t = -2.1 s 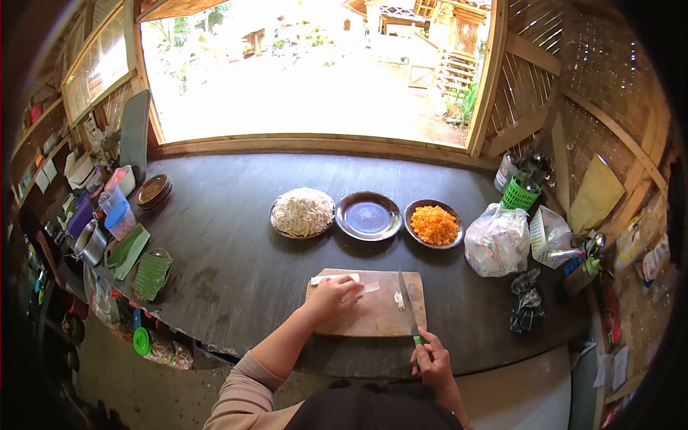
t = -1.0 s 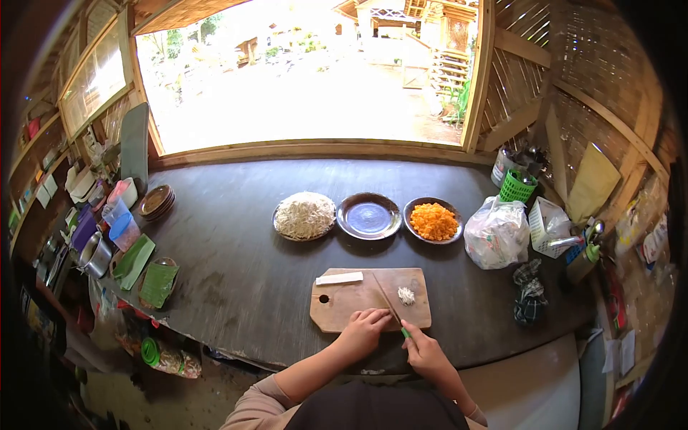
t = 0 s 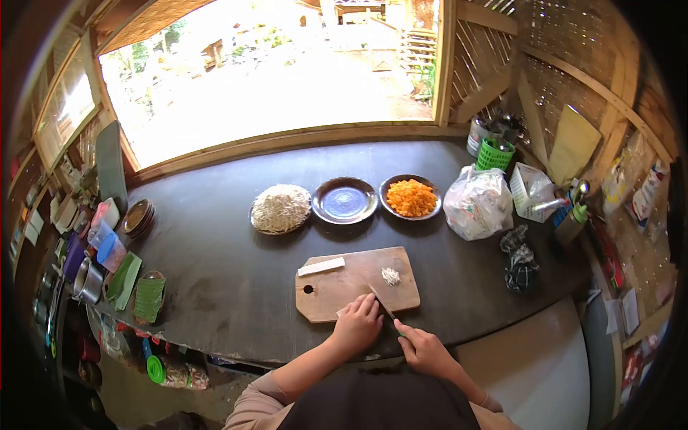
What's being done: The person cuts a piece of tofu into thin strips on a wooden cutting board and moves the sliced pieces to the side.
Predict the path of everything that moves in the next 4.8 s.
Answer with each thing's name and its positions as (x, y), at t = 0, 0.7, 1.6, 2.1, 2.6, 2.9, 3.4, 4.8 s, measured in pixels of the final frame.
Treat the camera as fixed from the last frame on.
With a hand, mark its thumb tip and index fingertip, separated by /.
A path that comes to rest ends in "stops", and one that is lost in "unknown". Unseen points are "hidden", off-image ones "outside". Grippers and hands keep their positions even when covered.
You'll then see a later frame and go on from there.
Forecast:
green-handled kitchen knife: (388, 310) (390, 313) (383, 305) (394, 314) (375, 295) (391, 311) hidden (379, 298)
right hand: (401, 338)/(397, 318) (402, 340)/(398, 321) (398, 330)/(392, 312) (410, 344)/(404, 326) (390, 318)/(384, 303) (405, 334)/(398, 316) unknown

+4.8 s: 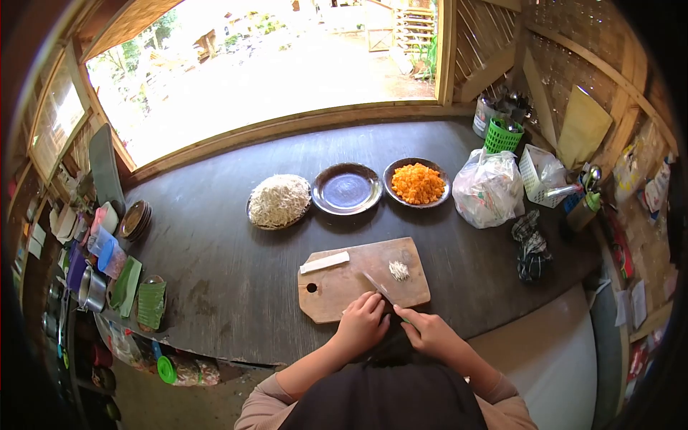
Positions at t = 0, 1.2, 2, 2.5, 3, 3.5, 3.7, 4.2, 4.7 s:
green-handled kitchen knife: (387, 297) (397, 307) (390, 300) (400, 310) (390, 300) (377, 288) (389, 300) (377, 288) (394, 305)
right hand: (404, 322)/(396, 305) (413, 332)/(405, 313) (404, 324)/(397, 306) (414, 334)/(408, 314) (404, 321)/(395, 303) (396, 314)/(388, 298) (404, 320)/(396, 301) (394, 312)/(388, 295) (408, 328)/(402, 310)

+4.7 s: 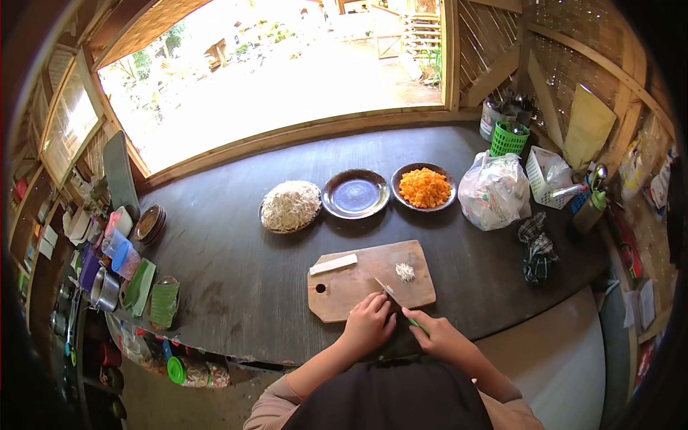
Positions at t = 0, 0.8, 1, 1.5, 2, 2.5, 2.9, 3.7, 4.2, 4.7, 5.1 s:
green-handled kitchen knife: (399, 304) (391, 297) (396, 302) (387, 295) (386, 293) (395, 304) (399, 308) (400, 309) (403, 311) (393, 304) (396, 307)
right hand: (412, 327)/(406, 310) (403, 317)/(396, 299) (411, 323)/(404, 306) (401, 315)/(394, 297) (402, 318)/(396, 300) (408, 323)/(401, 306) (415, 331)/(410, 314) (415, 329)/(409, 312) (417, 332)/(410, 315) (407, 324)/(401, 307) (411, 329)/(404, 312)

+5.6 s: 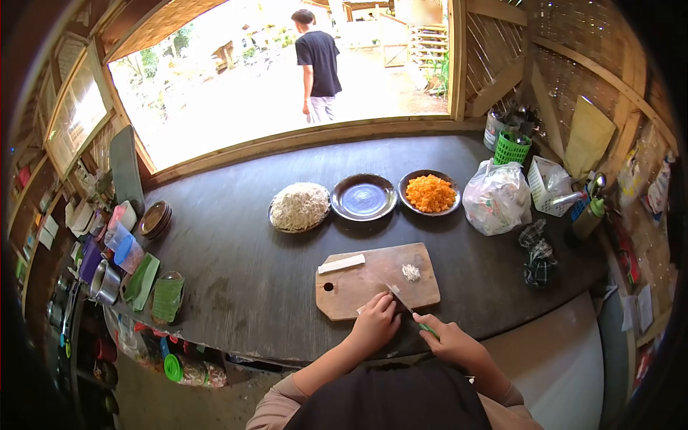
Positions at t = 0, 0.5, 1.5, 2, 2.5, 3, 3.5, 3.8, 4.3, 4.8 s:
green-handled kitchen knife: (409, 310) (405, 308) (395, 297) (391, 294) (391, 291) (395, 297) (397, 298) (402, 303) (399, 300) (396, 298)
right hand: (423, 330)/(416, 314) (422, 329)/(416, 313) (409, 315)/(403, 300) (407, 315)/(400, 298) (407, 313)/(400, 297) (410, 315)/(403, 299) (411, 315)/(405, 298) (418, 323)/(411, 307) (412, 320)/(406, 304) (408, 320)/(403, 303)

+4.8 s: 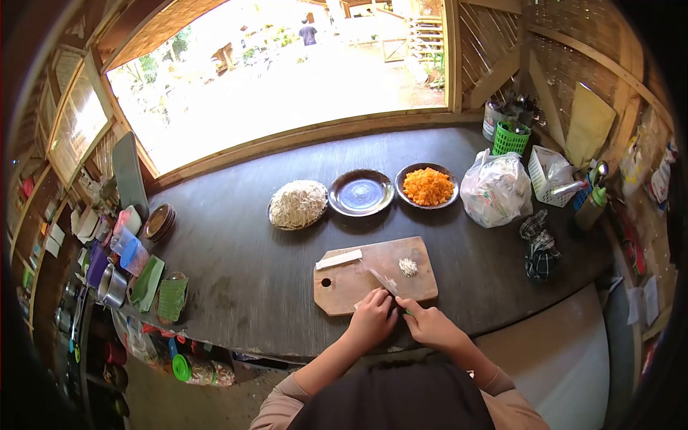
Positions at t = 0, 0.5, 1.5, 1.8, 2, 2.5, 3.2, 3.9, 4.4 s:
right hand: (403, 314)/(399, 297) (401, 308)/(396, 293) (404, 312)/(399, 297) (416, 322)/(410, 307) (402, 312)/(397, 294) (402, 313)/(396, 295) (410, 315)/(403, 296) stops

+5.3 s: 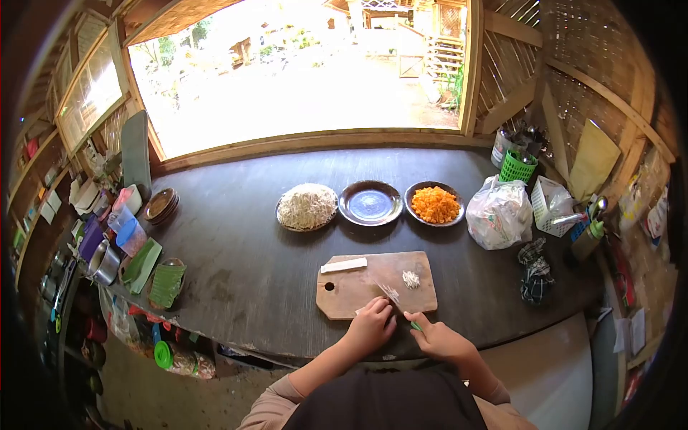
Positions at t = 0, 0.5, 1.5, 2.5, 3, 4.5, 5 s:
green-handled kitchen knife: (400, 307) (399, 307) (398, 308) (394, 302) (414, 300) (416, 305) (397, 300)
thin tofu slice: (371, 309) (371, 309) (371, 308) (373, 307) (382, 301) stops
bunch of cut tofu strips: (392, 291) (392, 291) (392, 291) (392, 291) (406, 282) stops
left hand: (395, 317)/(392, 307) (394, 317)/(391, 309) (395, 318)/(391, 308) (391, 316)/(392, 306) (382, 309)/(387, 299) (384, 310)/(388, 302) (386, 313)/(393, 301)
right hand: (415, 330)/(410, 313) (411, 330)/(407, 311) (411, 330)/(408, 312) (404, 319)/(401, 302) (420, 323)/(419, 305) (424, 322)/(421, 303) (413, 326)/(409, 308)

